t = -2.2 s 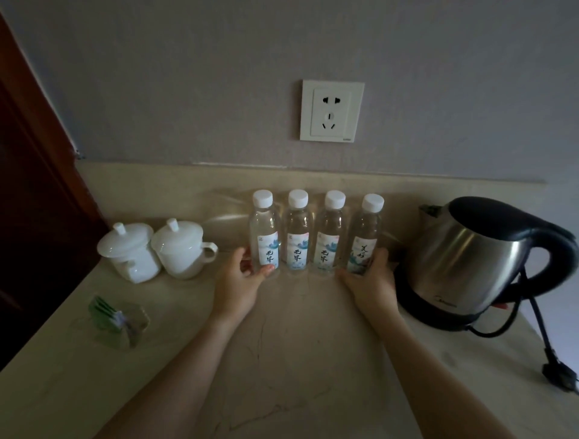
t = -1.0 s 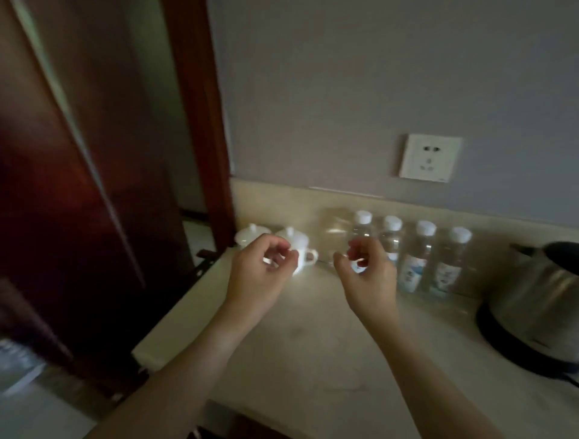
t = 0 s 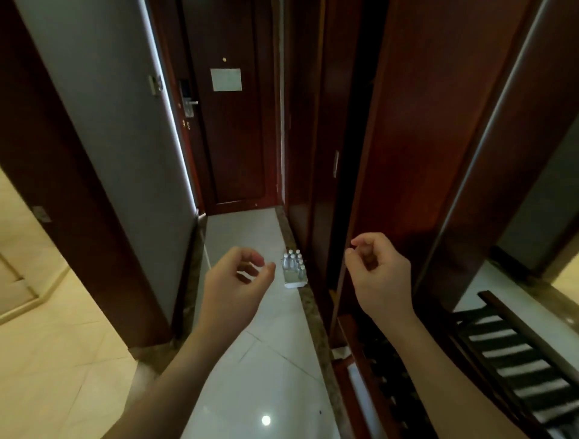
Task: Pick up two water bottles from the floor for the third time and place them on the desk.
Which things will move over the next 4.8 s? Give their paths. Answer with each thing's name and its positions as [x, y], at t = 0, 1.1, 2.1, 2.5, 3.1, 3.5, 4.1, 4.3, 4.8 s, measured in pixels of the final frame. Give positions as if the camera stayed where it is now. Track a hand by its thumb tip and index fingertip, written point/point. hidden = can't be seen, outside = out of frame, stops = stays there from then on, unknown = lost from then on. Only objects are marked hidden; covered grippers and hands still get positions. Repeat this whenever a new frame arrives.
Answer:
clear water bottle with white cap: hidden [285, 261] [285, 261] [285, 261] [285, 260] [283, 234] [281, 135] [278, 102] [276, 88]
clear water bottle with white cap: hidden [293, 262] [293, 262] [293, 262] [292, 262] [291, 237] [291, 130] [290, 101] [290, 90]
left hand: [271, 263]/[266, 263] [245, 145]/[243, 142] [281, 206]/[280, 203] [285, 252]/[284, 248] [286, 263]/[287, 259] [285, 237]/[285, 234] [284, 139]/[283, 132] [282, 104]/[281, 98] [280, 88]/[280, 84]
right hand: [348, 250]/[350, 247] [271, 146]/[272, 142] [292, 209]/[294, 207] [287, 252]/[293, 251] [288, 261]/[294, 257] [285, 237]/[292, 233] [288, 131]/[292, 123] [286, 101]/[290, 93] [287, 86]/[293, 81]

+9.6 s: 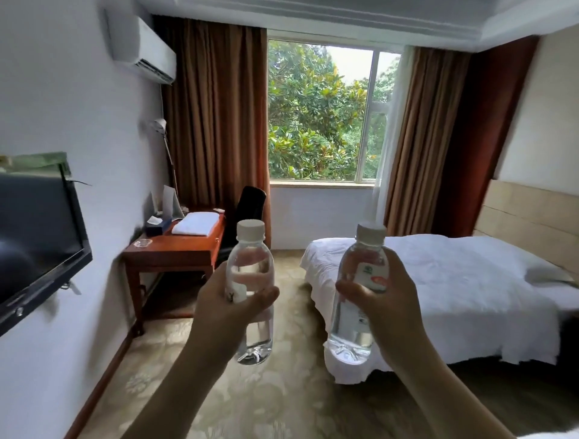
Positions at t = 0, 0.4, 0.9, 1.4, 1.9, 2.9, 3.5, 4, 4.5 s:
clear water bottle with white cap: [251, 295] [288, 223] [253, 197] [237, 182] [227, 175] [187, 197] [185, 233] [188, 240] [164, 238]
clear water bottle with white cap: [359, 296] [348, 216] [291, 196] [266, 178] [245, 175] [199, 190] [190, 223] [192, 233] [168, 234]
left hand: [277, 293]/[266, 259] [298, 223]/[293, 207] [261, 195]/[254, 188] [244, 180]/[238, 180] [234, 174]/[230, 176] [191, 196]/[185, 195] [189, 231]/[183, 234] [194, 238]/[185, 239] [172, 238]/[164, 238]
right hand: [335, 283]/[352, 259] [337, 210]/[345, 197] [281, 197]/[288, 186] [262, 177]/[265, 170] [240, 176]/[241, 169] [198, 191]/[195, 188] [192, 227]/[187, 222] [196, 236]/[188, 233] [171, 239]/[168, 235]

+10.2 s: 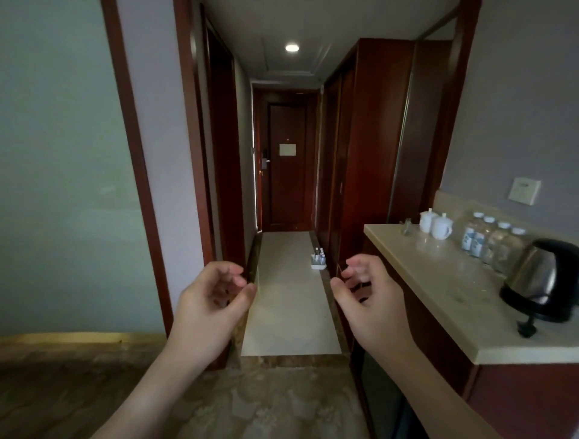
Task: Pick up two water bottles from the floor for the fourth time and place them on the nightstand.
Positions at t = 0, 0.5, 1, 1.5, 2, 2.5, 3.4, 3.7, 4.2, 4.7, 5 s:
clear water bottle with white cap: hidden hidden hidden [321, 256] [321, 256] [321, 256] [321, 256] [321, 256] [321, 257] [320, 230] [319, 197]
clear water bottle with white cap: hidden hidden hidden [322, 260] [322, 260] [322, 260] [322, 260] [322, 260] [322, 260] [325, 236] [326, 199]
left hand: [251, 286]/[246, 276] [268, 206]/[265, 202] [295, 193]/[294, 190] [295, 180]/[293, 178] [298, 173]/[298, 169] [304, 167]/[303, 166] [317, 205]/[318, 203] [320, 239]/[321, 239] [320, 258]/[324, 256] [321, 232]/[322, 230] [321, 198]/[322, 195]
right hand: [332, 284]/[342, 265] [302, 204]/[307, 196] [320, 194]/[325, 188] [313, 181]/[316, 177] [313, 172]/[315, 168] [313, 170]/[314, 166] [320, 206]/[322, 203] [321, 238]/[324, 237] [319, 261]/[322, 257] [320, 236]/[325, 236] [323, 200]/[326, 198]

